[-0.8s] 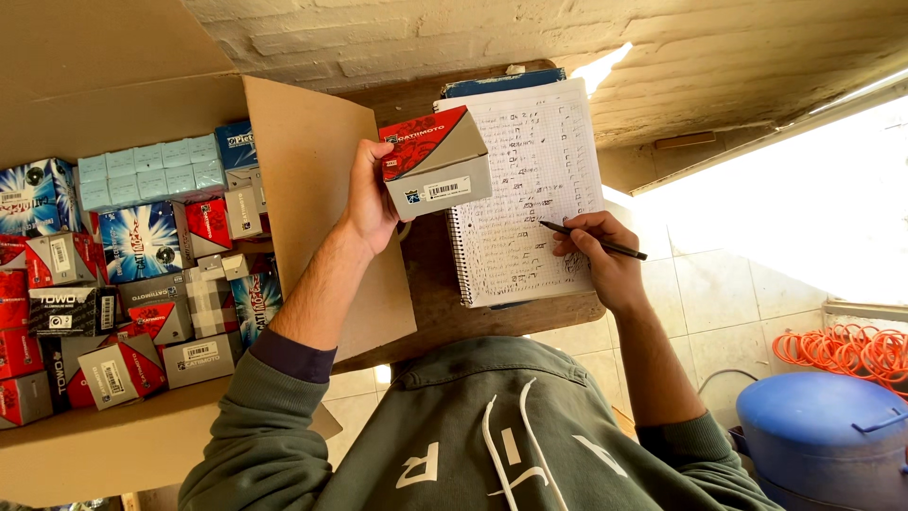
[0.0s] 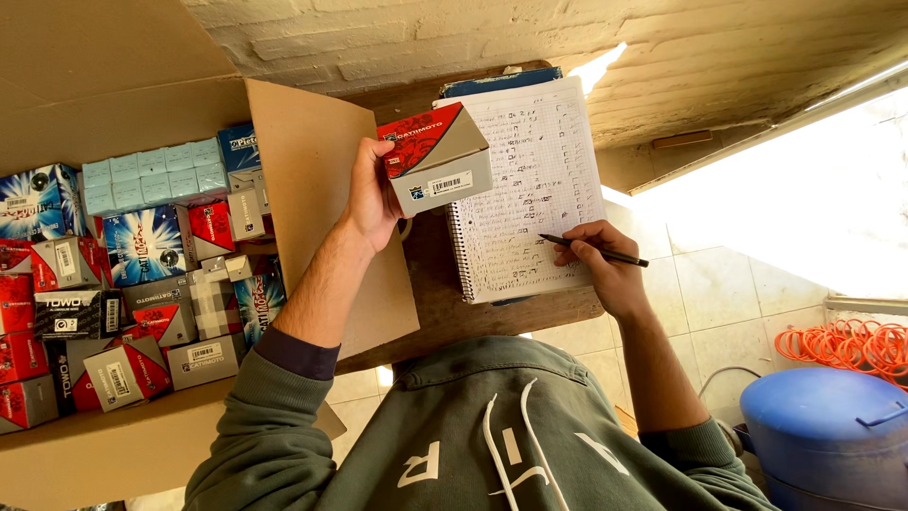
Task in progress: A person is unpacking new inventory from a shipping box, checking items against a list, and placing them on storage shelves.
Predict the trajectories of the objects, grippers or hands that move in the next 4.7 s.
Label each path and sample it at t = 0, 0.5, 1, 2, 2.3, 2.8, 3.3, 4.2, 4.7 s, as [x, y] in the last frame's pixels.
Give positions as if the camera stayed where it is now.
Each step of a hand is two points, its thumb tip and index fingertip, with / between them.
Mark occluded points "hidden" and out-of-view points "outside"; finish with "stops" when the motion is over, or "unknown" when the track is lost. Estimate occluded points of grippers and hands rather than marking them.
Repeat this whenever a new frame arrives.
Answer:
red and gray Catimoto box: [434, 158] [435, 159] [448, 169] [465, 176] [465, 176] [465, 176] [427, 224] outside outside
black pen: [593, 250] [598, 254] [608, 264] [584, 266] [582, 265] [583, 263] [519, 246] hidden hidden
left hand: [393, 133]/[405, 155] [395, 136]/[405, 157] [410, 143]/[419, 164] [431, 152]/[444, 178] [431, 152]/[446, 177] [431, 153]/[445, 177] [365, 208]/[385, 198] outside outside
right hand: [575, 243]/[567, 237] [581, 244]/[568, 239] [573, 259]/[573, 252] [544, 274]/[545, 266] [545, 275]/[545, 268] [545, 275]/[546, 267] [538, 212]/[521, 204] outside outside

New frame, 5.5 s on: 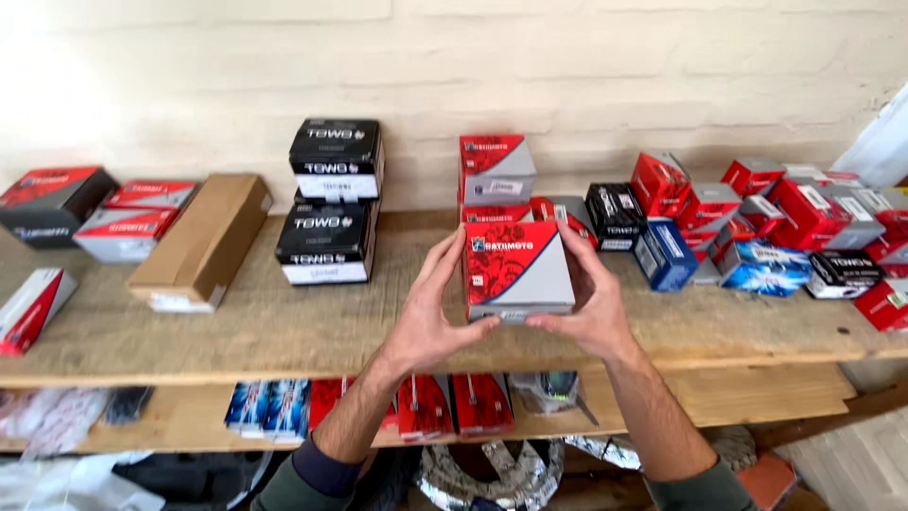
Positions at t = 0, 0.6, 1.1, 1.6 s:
red and gray Catimoto box: [518, 270] [506, 218] [481, 217] hidden
left hand: [494, 332]/[463, 232] [490, 262]/[467, 197] outside/[645, 504] outside
right hand: [524, 332]/[560, 227] [512, 260]/[544, 190] [623, 506]/[626, 467] outside

